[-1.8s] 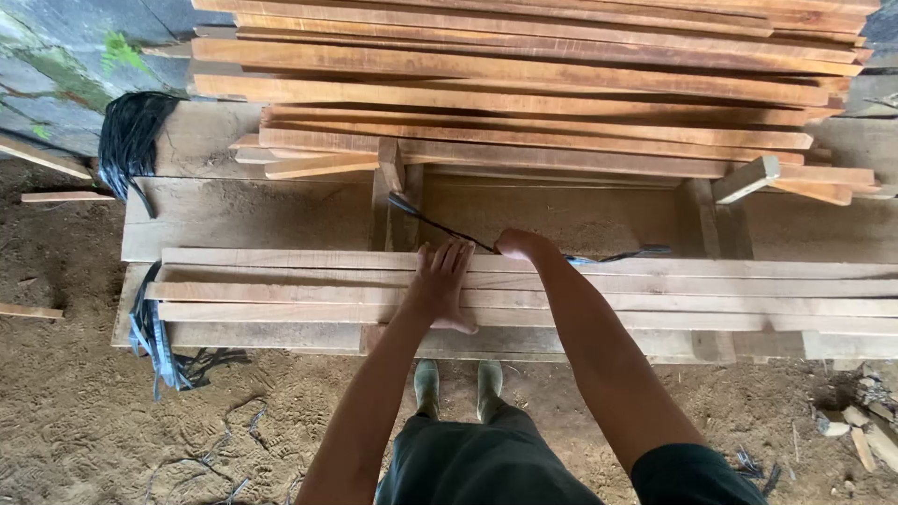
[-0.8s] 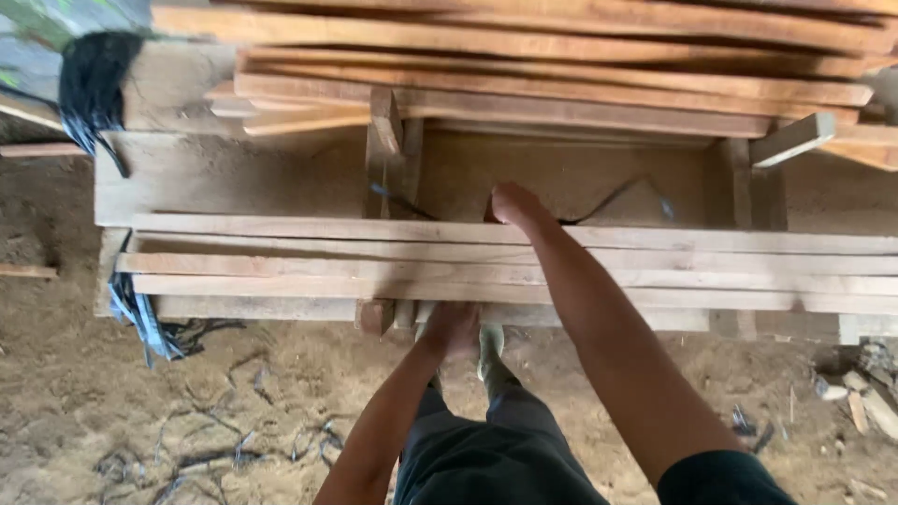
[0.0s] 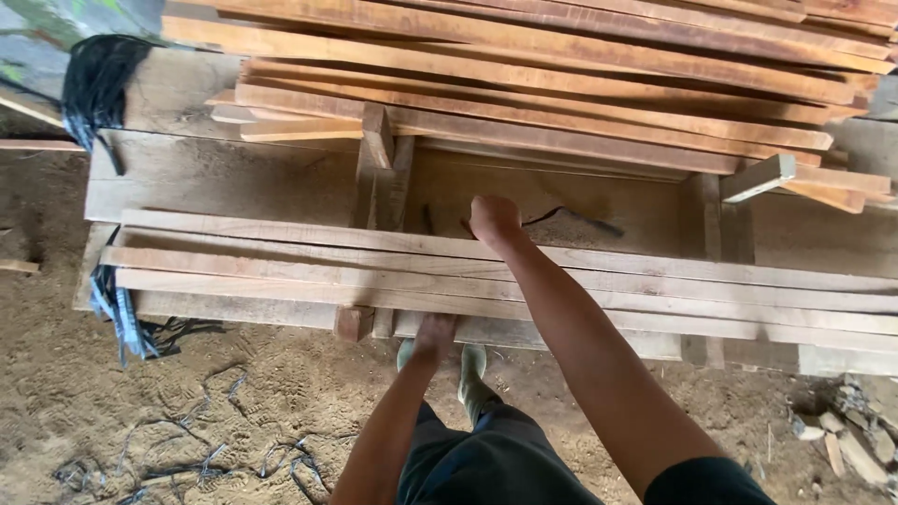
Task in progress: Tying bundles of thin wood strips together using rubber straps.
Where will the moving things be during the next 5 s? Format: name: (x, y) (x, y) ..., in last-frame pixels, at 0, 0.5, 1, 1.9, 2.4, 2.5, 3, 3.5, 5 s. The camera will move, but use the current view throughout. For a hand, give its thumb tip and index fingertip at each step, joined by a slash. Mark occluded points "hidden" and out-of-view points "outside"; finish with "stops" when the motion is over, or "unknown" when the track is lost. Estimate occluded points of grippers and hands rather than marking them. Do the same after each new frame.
black rubber strap: (530, 222) (541, 249) (473, 277) (425, 298) (429, 254) (422, 247) (399, 266) (412, 255) (416, 236)
left hand: (457, 325)/(459, 306) (438, 356)/(451, 339) (422, 375)/(435, 375) (418, 279)/(436, 272) (411, 274)/(410, 282) (412, 275)/(407, 279) (389, 216)/(384, 233) (418, 268)/(414, 265) (421, 246)/(414, 241)
right hand: (479, 219)/(482, 219) (464, 228)/(476, 244) (474, 307)/(475, 289) (446, 254)/(456, 266) (436, 163)/(446, 193) (431, 150)/(435, 171) (431, 236)/(437, 249) (412, 160)/(411, 172) (432, 202)/(441, 227)

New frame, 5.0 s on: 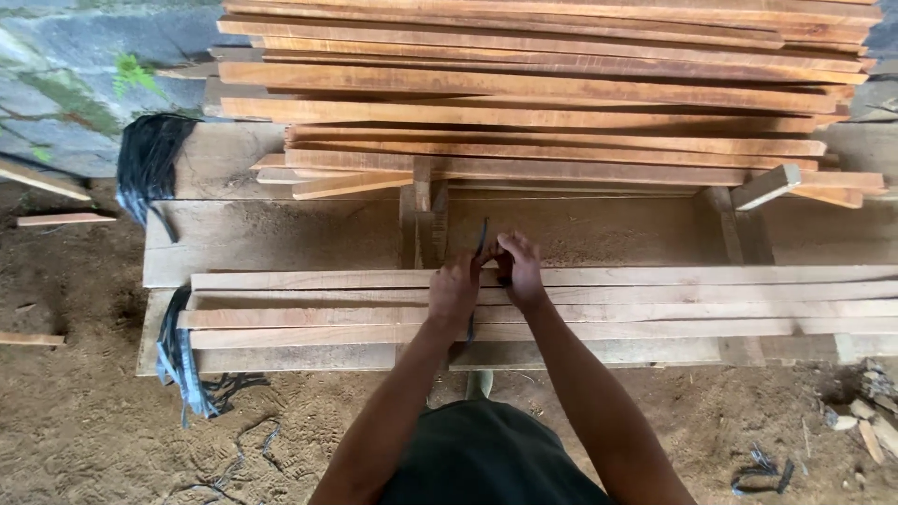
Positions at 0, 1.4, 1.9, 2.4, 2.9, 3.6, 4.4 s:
black rubber strap: (477, 262) (470, 279) (465, 302) (467, 295) (463, 290) (474, 287) (474, 283)
left hand: (479, 270)/(471, 266) (473, 261)/(464, 249) (469, 259)/(463, 253) (479, 260)/(471, 284) (459, 259)/(471, 278) (468, 247)/(465, 263) (471, 252)/(474, 255)
right hand: (495, 229)/(504, 251) (483, 243)/(482, 233) (470, 254)/(475, 248) (496, 248)/(498, 246) (477, 254)/(472, 252) (481, 254)/(487, 253) (475, 222)/(480, 233)

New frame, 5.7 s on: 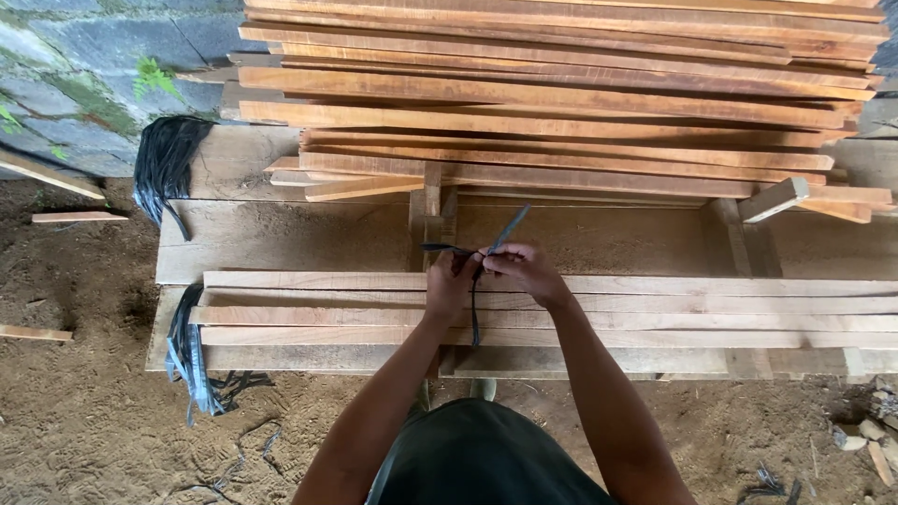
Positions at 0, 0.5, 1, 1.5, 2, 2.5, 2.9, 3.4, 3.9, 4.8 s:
right hand: (484, 260)/(485, 256) (486, 236)/(485, 241) (488, 247)/(492, 245) (486, 243)/(491, 250) (490, 235)/(489, 243) (486, 247)/(490, 253) (495, 243)/(496, 248) (497, 237)/(497, 245) (483, 259)/(482, 255) (479, 248)/(486, 257)

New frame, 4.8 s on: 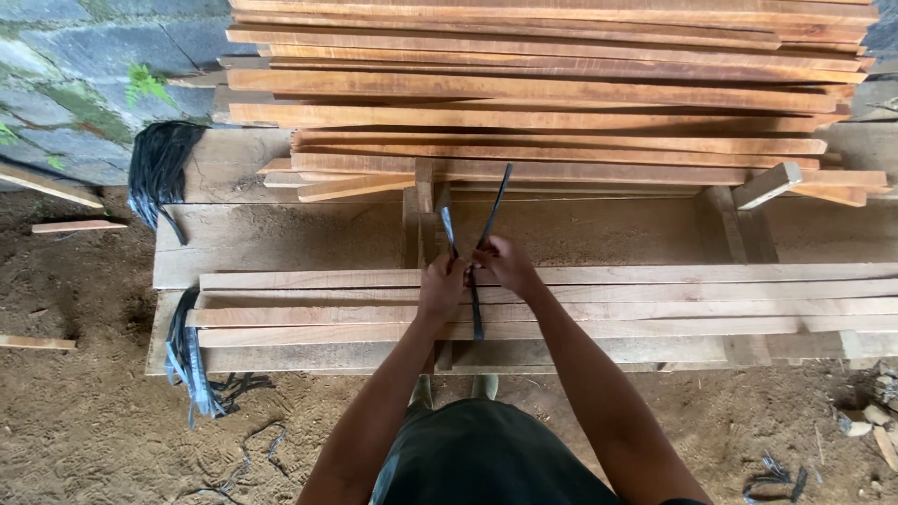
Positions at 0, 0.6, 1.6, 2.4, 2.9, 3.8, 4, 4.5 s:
black rubber strap: (474, 290) (476, 287) (472, 290) (477, 300) (478, 296) (476, 303) (474, 296) (473, 310)
left hand: (463, 261)/(464, 277) (463, 258)/(464, 268) (445, 243)/(453, 257) (478, 287)/(465, 279) (466, 267)/(470, 284) (456, 271)/(462, 287) (450, 265)/(450, 280) (454, 275)/(457, 288)
right hand: (470, 250)/(478, 258) (474, 247)/(483, 253) (467, 218)/(467, 230) (470, 230)/(474, 239) (460, 237)/(467, 247) (468, 223)/(470, 238) (456, 225)/(464, 236) (453, 220)/(456, 240)

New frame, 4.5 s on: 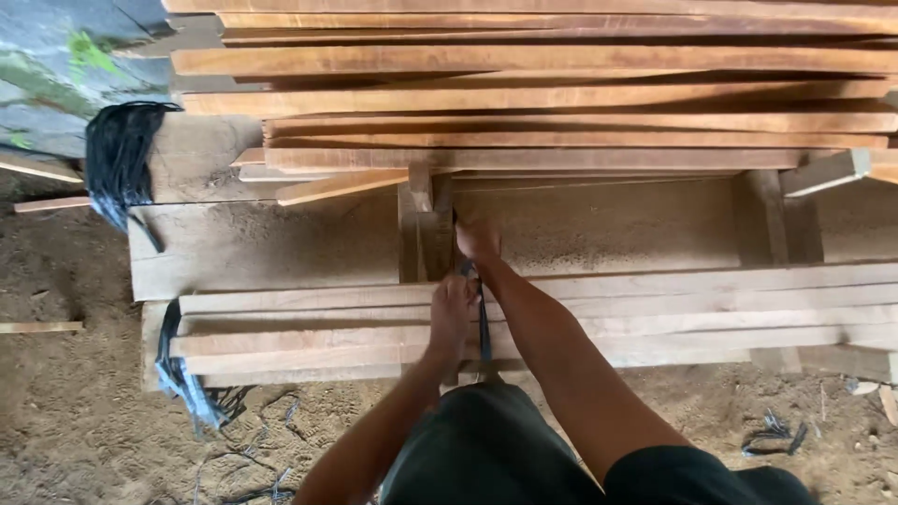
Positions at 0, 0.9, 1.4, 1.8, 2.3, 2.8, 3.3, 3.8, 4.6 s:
left hand: (463, 281)/(466, 297) (453, 269)/(457, 285) (452, 272)/(453, 291) (453, 281)/(450, 300) (449, 269)/(453, 285) (456, 274)/(451, 290) (465, 285)/(461, 299) (464, 280)/(469, 303) (471, 269)/(476, 259)
right hand: (458, 205)/(462, 228) (460, 220)/(468, 235) (472, 211)/(471, 230) (472, 211)/(470, 230) (465, 217)/(470, 237) (471, 220)/(474, 236) (470, 214)/(469, 232) (466, 229)/(470, 247) (516, 241)/(526, 260)

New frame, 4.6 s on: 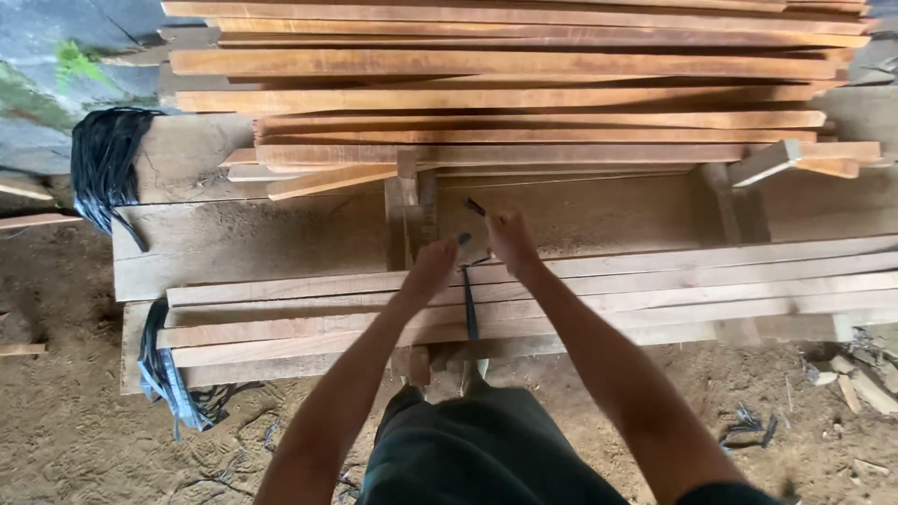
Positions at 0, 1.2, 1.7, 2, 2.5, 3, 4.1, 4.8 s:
black rubber strap: (467, 286) (450, 267) (455, 270) (455, 270) (464, 285) (462, 287) (463, 277) (458, 284)
left hand: (448, 259)/(453, 250) (434, 270)/(429, 269) (451, 253)/(442, 276) (450, 254)/(447, 261) (451, 253)/(451, 251) (460, 255)/(464, 243) (467, 260)/(463, 254) (461, 258)/(455, 259)
right hand: (487, 225)/(496, 241) (458, 279)/(458, 266) (460, 285)/(455, 264) (457, 286)/(451, 265) (477, 279)/(468, 267) (484, 265)/(471, 270) (466, 204)/(469, 193) (460, 269)/(458, 252)

